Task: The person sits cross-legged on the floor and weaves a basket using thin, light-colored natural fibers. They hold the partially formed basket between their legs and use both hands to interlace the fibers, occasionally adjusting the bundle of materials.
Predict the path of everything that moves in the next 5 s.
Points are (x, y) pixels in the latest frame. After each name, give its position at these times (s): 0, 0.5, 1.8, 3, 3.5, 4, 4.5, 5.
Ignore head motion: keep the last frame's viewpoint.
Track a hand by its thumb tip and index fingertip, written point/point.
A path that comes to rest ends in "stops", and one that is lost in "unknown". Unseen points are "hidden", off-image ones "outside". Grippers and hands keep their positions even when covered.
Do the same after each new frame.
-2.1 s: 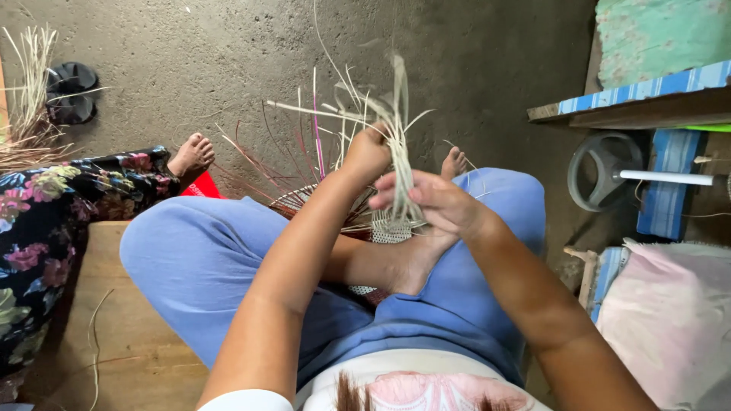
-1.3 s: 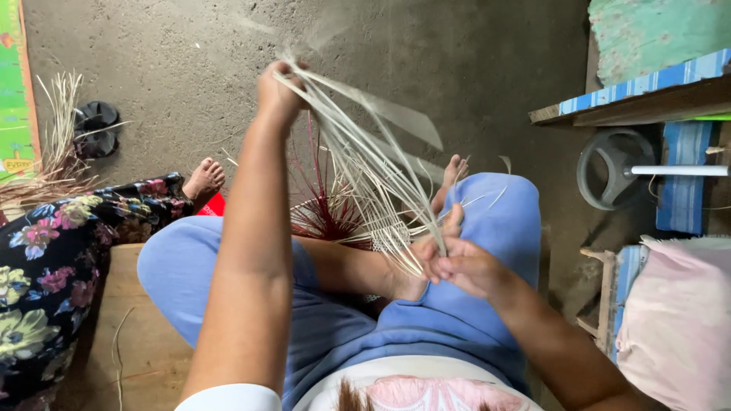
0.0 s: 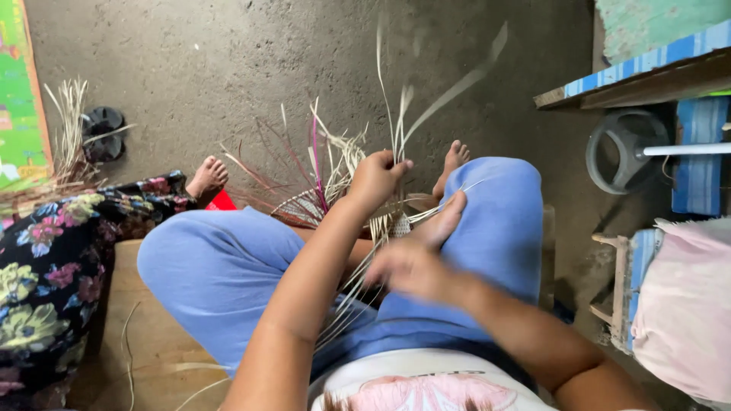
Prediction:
left hand: (407, 164)/(403, 167) (395, 214)/(387, 205) (377, 213)/(376, 212) (382, 204)/(377, 202) (393, 198)/(382, 203) (389, 204)/(382, 206) stops
right hand: (387, 276)/(368, 269) (389, 202)/(395, 195) (377, 210)/(388, 204) (387, 203)/(391, 188) (390, 194)/(399, 192) (397, 202)/(403, 197) (396, 200)/(403, 195) (402, 207)/(405, 204)

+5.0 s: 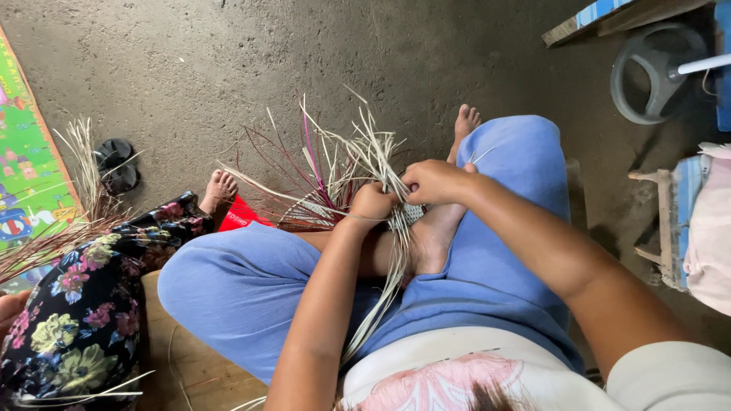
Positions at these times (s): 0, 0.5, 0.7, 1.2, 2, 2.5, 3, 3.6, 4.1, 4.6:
partly woven basket with long pale fibers: (404, 210) (405, 209) (403, 207) (404, 208) (388, 213) (386, 220) (396, 244) (392, 241) (383, 235) (369, 219)
left hand: (403, 196)/(396, 196) (403, 193)/(396, 198) (403, 187)/(396, 196) (405, 191)/(397, 196) (383, 174)/(378, 177) (381, 170)/(377, 167) (338, 150)/(335, 157) (380, 166)/(299, 145) (497, 234)/(489, 241) (406, 258)/(409, 239)
right hand: (411, 200)/(415, 195) (383, 163)/(389, 155) (403, 186)/(407, 179) (410, 185)/(414, 186) (413, 239)/(384, 198) (366, 185)/(376, 153) (422, 219)/(429, 225) (408, 84)/(404, 75) (406, 50)/outside (397, 212)/(405, 199)

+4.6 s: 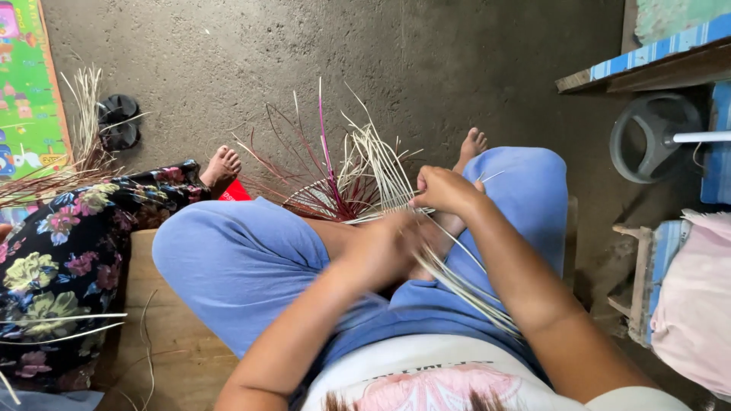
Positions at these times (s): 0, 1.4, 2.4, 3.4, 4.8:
partly woven basket with long pale fibers: (388, 203) (390, 216) (390, 218) (393, 226) (398, 222)
left hand: (419, 244)/(424, 227) (391, 203)/(385, 203) (383, 198)/(375, 203) (397, 212)/(394, 212) (402, 206)/(397, 212)
right hand: (414, 203)/(423, 192) (397, 195)/(392, 192) (388, 188)/(390, 193) (389, 191)/(395, 193) (410, 201)/(404, 200)

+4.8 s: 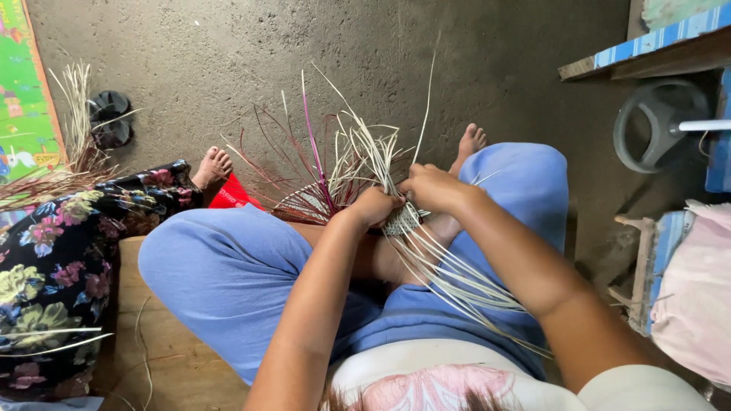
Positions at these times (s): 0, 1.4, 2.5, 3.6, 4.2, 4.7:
left hand: (403, 200)/(399, 207) (388, 204)/(384, 204) (385, 188)/(381, 190) (377, 195)/(375, 194) stops
right hand: (412, 196)/(405, 195) (430, 163)/(429, 173) (430, 139)/(433, 144) (397, 191)/(397, 193) (399, 192)/(399, 191) (476, 80)/(479, 87)

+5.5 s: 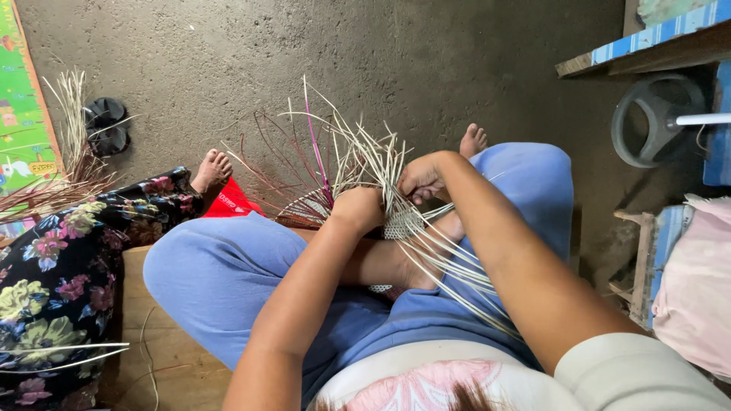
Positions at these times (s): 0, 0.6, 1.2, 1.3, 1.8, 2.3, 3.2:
partly woven basket with long pale fibers: (397, 219) (392, 220) (384, 209) (397, 212) (395, 210) (394, 213) (368, 203)
left hand: (384, 206)/(383, 206) (410, 199)/(414, 195) (387, 204)/(386, 201) (384, 212)/(381, 207) (376, 213)/(372, 210) (375, 212)/(371, 209) (320, 207)/(313, 198)
right hand: (402, 197)/(404, 196) (444, 128)/(444, 136) (344, 228)/(334, 223) (370, 181)/(363, 178) (402, 191)/(401, 186) (407, 193)/(404, 191) (380, 181)/(375, 172)

